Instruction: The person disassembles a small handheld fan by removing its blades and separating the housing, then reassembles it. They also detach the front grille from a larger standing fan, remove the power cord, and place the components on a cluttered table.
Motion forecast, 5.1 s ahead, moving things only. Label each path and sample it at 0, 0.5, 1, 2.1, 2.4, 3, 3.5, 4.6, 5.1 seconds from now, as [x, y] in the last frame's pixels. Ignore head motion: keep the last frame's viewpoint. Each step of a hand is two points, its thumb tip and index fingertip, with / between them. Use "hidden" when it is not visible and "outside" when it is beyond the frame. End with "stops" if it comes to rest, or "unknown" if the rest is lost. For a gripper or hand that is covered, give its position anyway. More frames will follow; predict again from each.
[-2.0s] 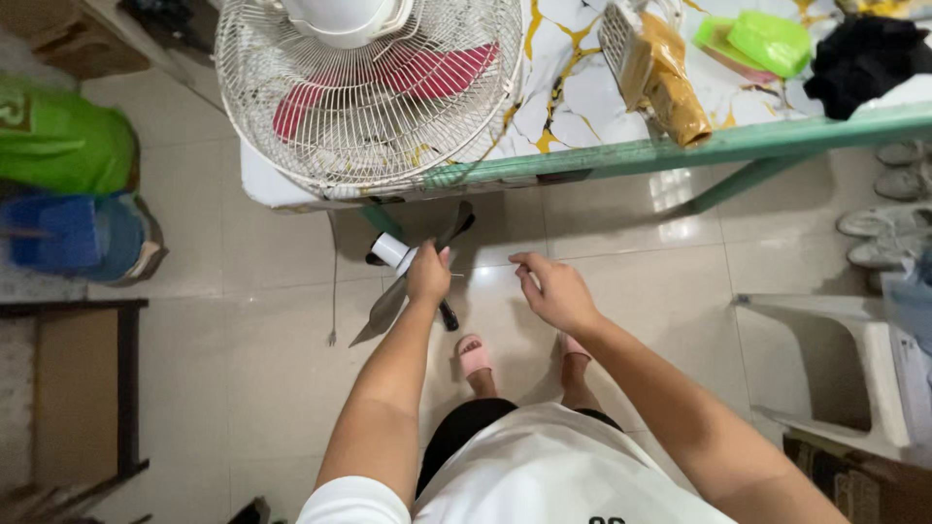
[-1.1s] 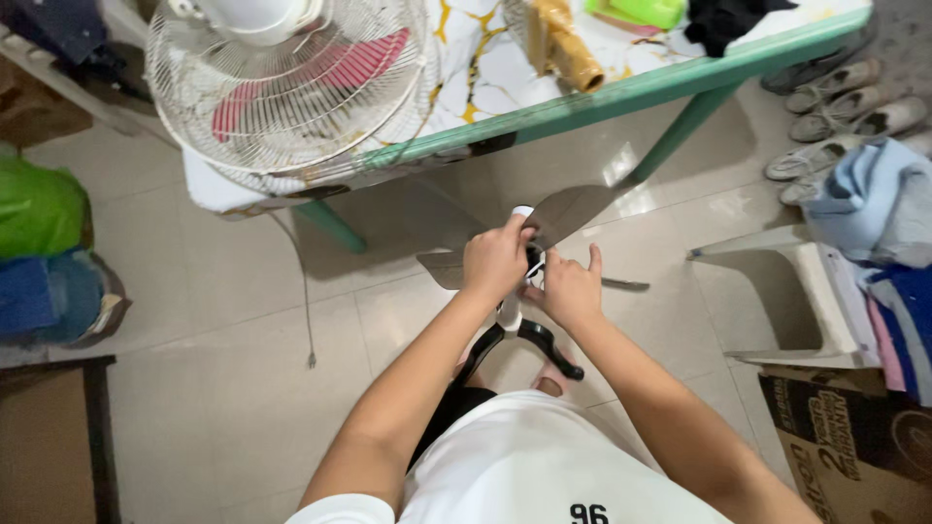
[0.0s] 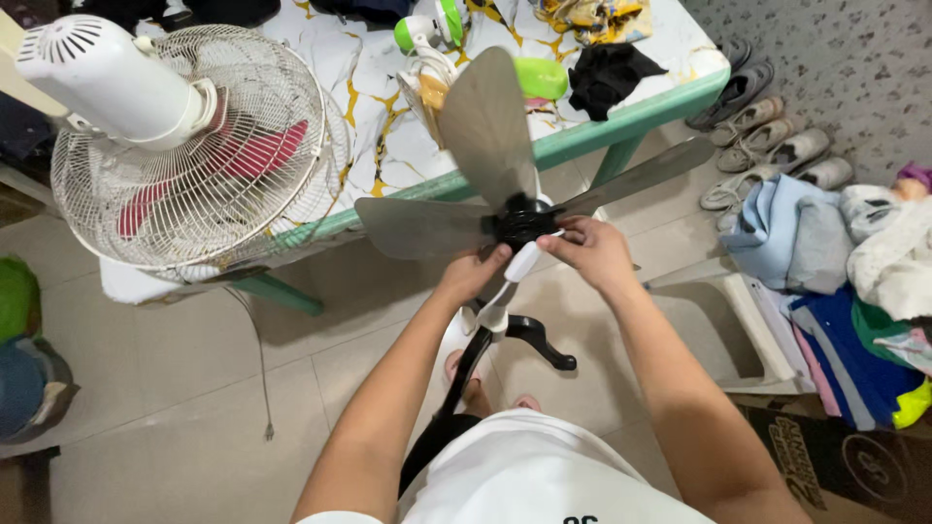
small fan motor head with white upper pole: [524, 221] [534, 191] [529, 171] [491, 168] [456, 156] [425, 160] [477, 132] [506, 131] [509, 131]
white fan stand with black legs: [492, 317] [500, 279] [517, 265] [497, 249] [433, 294] [421, 277] [460, 232] [519, 181] [537, 189]
translucent gray fan blade: [612, 277] [579, 258] [579, 224] [560, 230] [545, 243] [511, 234] [583, 200] [522, 72] [484, 93]
translucent gray fan blade: [641, 175] [629, 151] [618, 116] [586, 94] [554, 79] [513, 86] [568, 52] [572, 70] [569, 47]
translucent gray fan blade: [488, 128] [546, 78] [520, 43] [445, 48] [418, 33] [384, 47] [447, 27] [455, 28] [442, 47]
translucent gray fan blade: [422, 227] [434, 171] [416, 162] [373, 167] [342, 149] [317, 159] [394, 130] [424, 119] [423, 147]
translucent gray fan blade: [484, 288] [481, 269] [483, 251] [464, 239] [427, 242] [402, 242] [449, 218] [496, 194] [511, 195]
left hand: [507, 249]/[496, 236] [506, 211]/[510, 198] [491, 198]/[493, 196] [478, 102]/[446, 144] [441, 83]/[421, 123] [412, 95]/[400, 133] [465, 65]/[470, 77] [472, 66]/[480, 84] [469, 71]/[476, 88]
right hand: [543, 242]/[559, 224] [563, 195]/[554, 209] [627, 214]/[640, 208] [516, 190]/[523, 186] [471, 187]/[502, 186] [436, 184]/[474, 182] [481, 162]/[510, 162] [541, 82]/[541, 53] [557, 85]/[540, 77]

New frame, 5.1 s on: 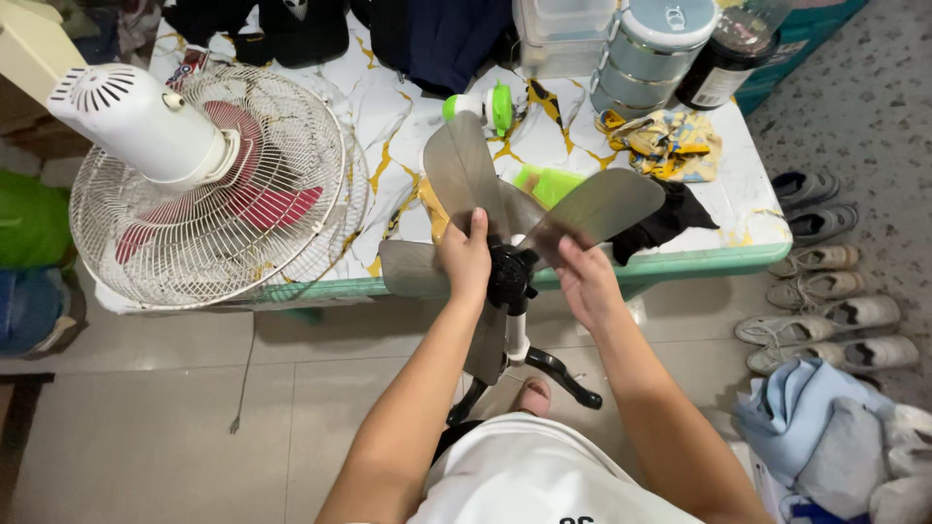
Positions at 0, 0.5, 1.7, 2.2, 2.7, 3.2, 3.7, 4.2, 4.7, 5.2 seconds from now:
small fan motor head with white upper pole: [508, 277] [502, 300] [363, 352] [432, 361] [475, 354] [461, 321] [485, 362] [472, 388] [457, 375] [418, 354]
white fan stand with black legs: [517, 349] [465, 350] [383, 397] [353, 428] [476, 390] [445, 402] [408, 365] [453, 445] [457, 458] [371, 398]
translucent gray fan blade: [597, 211] [602, 185] [506, 331] [555, 208] [515, 148] stops
translucent gray fan blade: [462, 175] [430, 212] [436, 304] [467, 277] [512, 267] [563, 254] [576, 404] [526, 470] [498, 472] [525, 403]
translucent gray fan blade: [412, 269] hidden [300, 272] [327, 319] [377, 292] [428, 227] [540, 293] [537, 346] [537, 343] [504, 313]
translucent gray fan blade: [488, 346] [508, 368] hidden [376, 401] [413, 388] [392, 308] [442, 291] [445, 298] [434, 279] [384, 255]
left hand: [482, 207]/[488, 220] [512, 324]/[514, 244] [350, 378]/[368, 347] [432, 371]/[432, 339] [471, 359]/[462, 325] [447, 328]/[490, 362] [487, 359]/[488, 346] [455, 340]/[458, 354] [437, 327]/[440, 337] [390, 310]/[400, 317]
right hand: [572, 248]/[559, 229] [563, 233]/[552, 225] [526, 389]/[525, 369] [549, 217]/[559, 204] [517, 257]/[506, 258] [561, 269]/[549, 263] [562, 368]/[589, 349] [479, 419]/[493, 419] [471, 409]/[484, 409] [522, 374]/[523, 362]

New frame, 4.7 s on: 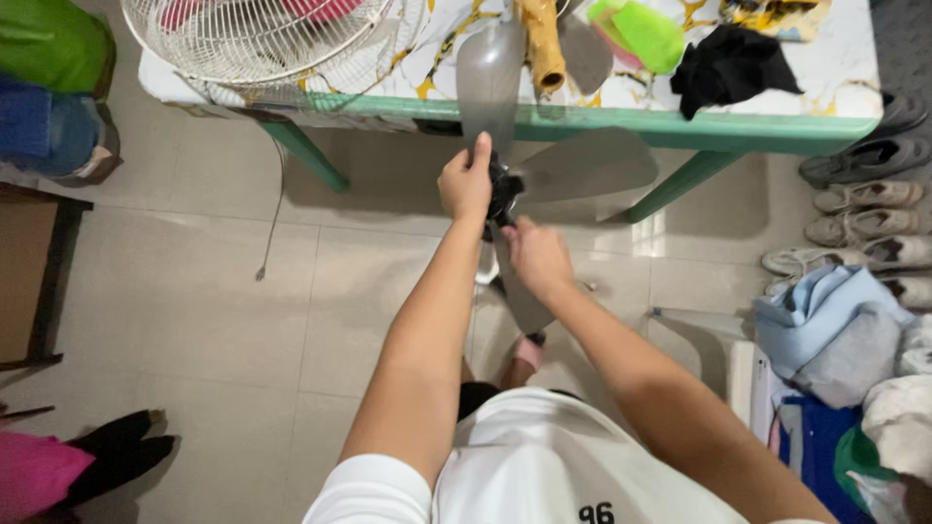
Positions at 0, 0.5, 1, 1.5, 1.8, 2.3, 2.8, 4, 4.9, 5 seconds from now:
small fan motor head with white upper pole: [499, 192] [463, 161] [484, 156] [493, 162] [494, 179] [491, 160] [483, 152] [476, 150] [472, 180] [475, 183]
white fan stand with black legs: [488, 272] [411, 201] [479, 198] [471, 209] [458, 205] [476, 191] [469, 207] [470, 193] [468, 200] [467, 208]
translucent gray fan blade: [524, 295] [559, 234] [647, 86] [631, 19] [631, 19] [631, 19] [631, 19] [631, 19] [631, 19] hidden
translucent gray fan blade: [590, 164] [559, 122] [580, 151] [578, 187] [585, 211] [570, 211] [554, 197] [548, 189] [605, 42] [611, 27]
translucent gray fan blade: [489, 84] [443, 36] [507, 41] [524, 64] [541, 89] [551, 59] [529, 57] [519, 59] [537, 105] [563, 94]
left hand: [486, 137]/[484, 158] [443, 101]/[448, 123] [487, 90]/[480, 114] [505, 103]/[489, 133] [509, 122]/[487, 148] [501, 102]/[487, 122] [490, 88]/[484, 118] [485, 85]/[475, 112] [499, 127]/[482, 150] [506, 134]/[486, 155]
right hand: [511, 221]/[523, 227] [570, 192]/[571, 184] [654, 47]/[664, 44] [520, 172]/[527, 170] [516, 187]/[529, 191] [513, 167]/[524, 174] [504, 159]/[520, 169] [498, 153]/[516, 160] [535, 7]/outside [502, 126]/[499, 109]

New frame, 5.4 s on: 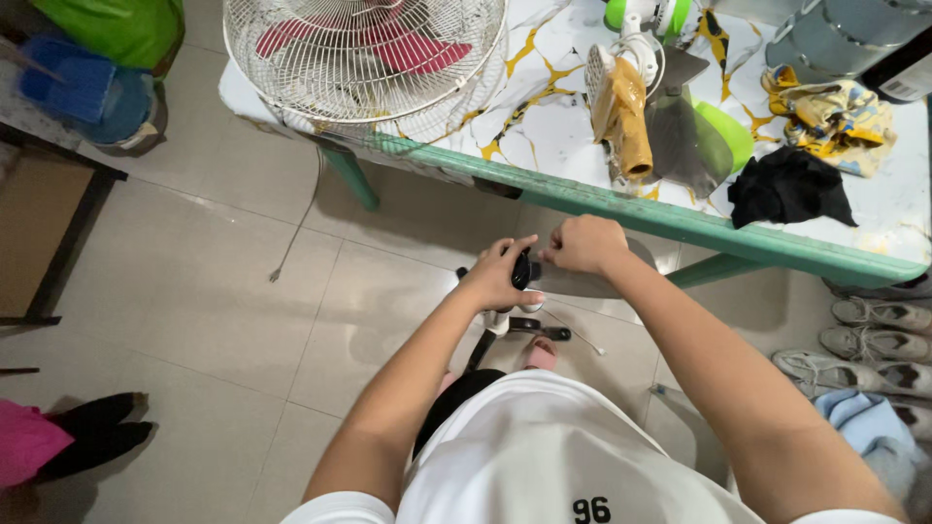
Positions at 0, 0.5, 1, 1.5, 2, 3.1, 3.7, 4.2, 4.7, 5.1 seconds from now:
small fan motor head with white upper pole: [521, 271] [529, 286] [546, 273] [550, 262] [563, 261] [569, 259] [585, 226] [632, 193] [651, 169] [659, 202]
white fan stand with black legs: [497, 322] [513, 321] [511, 311] [519, 306] [508, 270] [510, 291] [600, 284] [525, 305] [426, 298] [391, 318]
black locking collar: hidden hidden hidden hidden hidden hidden hidden [564, 246] [531, 219] [525, 244]
translucent gray fan blade: [590, 274] [600, 294] [613, 286] [616, 277] [635, 278] [665, 224] [741, 95] stops
left hand: [534, 302]/[528, 238] [535, 316]/[535, 263] [551, 303]/[558, 256] [559, 291]/[558, 244] [574, 287]/[573, 242] [571, 280]/[573, 241] [600, 242]/[597, 200] [530, 218]/[541, 172] [520, 257]/[511, 216] [503, 277]/[497, 235]
right hand: [540, 258]/[554, 251] [543, 266]/[554, 272] [567, 260]/[579, 264] [573, 247]/[590, 253] [579, 283]/[601, 245] [618, 232]/[647, 172] [607, 263]/[606, 237] [564, 255]/[571, 221] [559, 236]/[583, 215] [513, 217]/[533, 218]

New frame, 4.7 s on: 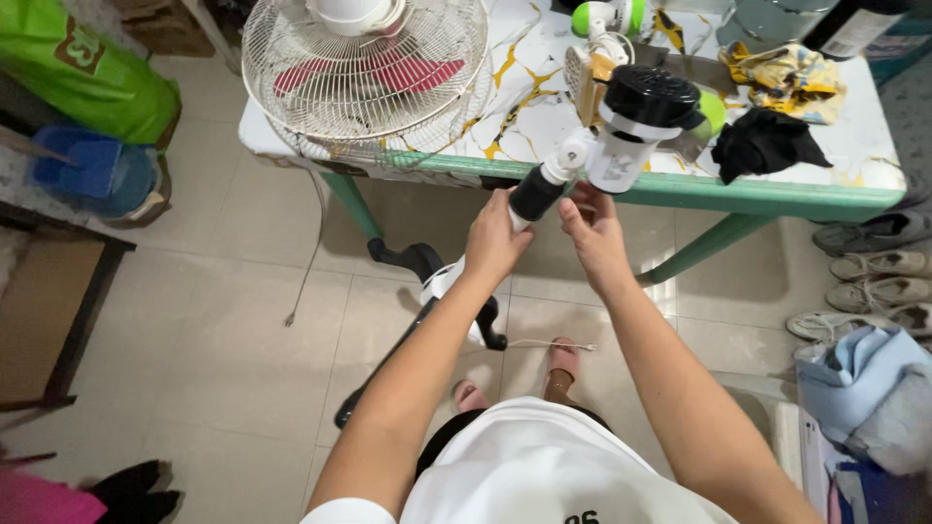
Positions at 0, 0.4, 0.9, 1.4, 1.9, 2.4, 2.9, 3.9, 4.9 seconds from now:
small fan motor head with white upper pole: [633, 128] [647, 150] [643, 182] [641, 152] [633, 144] [682, 110] [711, 88] [739, 78] outside
white fan stand with black legs: [449, 284] [420, 305] [410, 306] [416, 318] [397, 311] [410, 309] [456, 295] [480, 263] [534, 248]
black locking collar: [534, 194] [534, 214] [525, 228] [536, 217] [526, 205] [532, 226] [553, 233] [591, 201] [614, 163]
left hand: [530, 231]/[516, 193] [518, 251]/[507, 210] [512, 263]/[510, 237] [521, 264]/[522, 244] [508, 248]/[502, 215] [514, 265]/[515, 234] [572, 257]/[560, 217] [596, 231]/[579, 167] [650, 176]/[649, 114]
right hand: [564, 201]/[580, 184] [520, 188]/[538, 189] [530, 242]/[522, 203] [550, 247]/[529, 201] [542, 211]/[538, 183] [592, 159]/[595, 152] [615, 169]/[604, 178] [651, 121]/[645, 128] [681, 88]/[665, 97]

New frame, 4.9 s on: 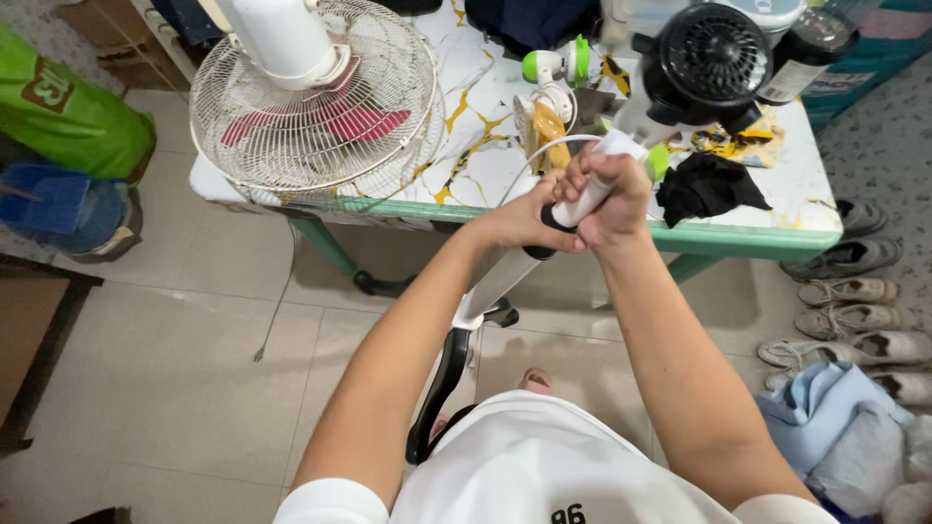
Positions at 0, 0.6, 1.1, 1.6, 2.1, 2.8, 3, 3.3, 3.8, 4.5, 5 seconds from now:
small fan motor head with white upper pole: [687, 80] [701, 96] [752, 129] [747, 179] [538, 42] [500, 88] [505, 77] stops
white fan stand with black legs: [473, 309] [465, 319] [325, 373] [366, 389] [394, 347] [427, 300] [422, 303] [399, 325] [461, 324] [585, 313] [588, 253]
black locking collar: [550, 227] [550, 231] [453, 308] [451, 348] [454, 238] [459, 216] [453, 217] [426, 224] [459, 254] [521, 240] [540, 170]
left hand: [582, 242]/[585, 180] [563, 268]/[558, 205] [448, 325]/[435, 291] [456, 369]/[449, 330] [465, 272]/[463, 244] [472, 237]/[468, 216] [466, 241]/[461, 213] [438, 254]/[437, 222] [477, 279]/[456, 240] [535, 256]/[507, 239] [559, 190]/[521, 150]
right hand: [606, 162]/[593, 168] [623, 158]/[609, 168] [751, 106]/[722, 135] [668, 170]/[665, 180] [520, 59]/[523, 64] [483, 160]/[497, 145] [472, 199]/[457, 180] [435, 290]/[428, 284] [464, 312]/[481, 274] [568, 279]/[597, 259] [582, 208]/[613, 194]

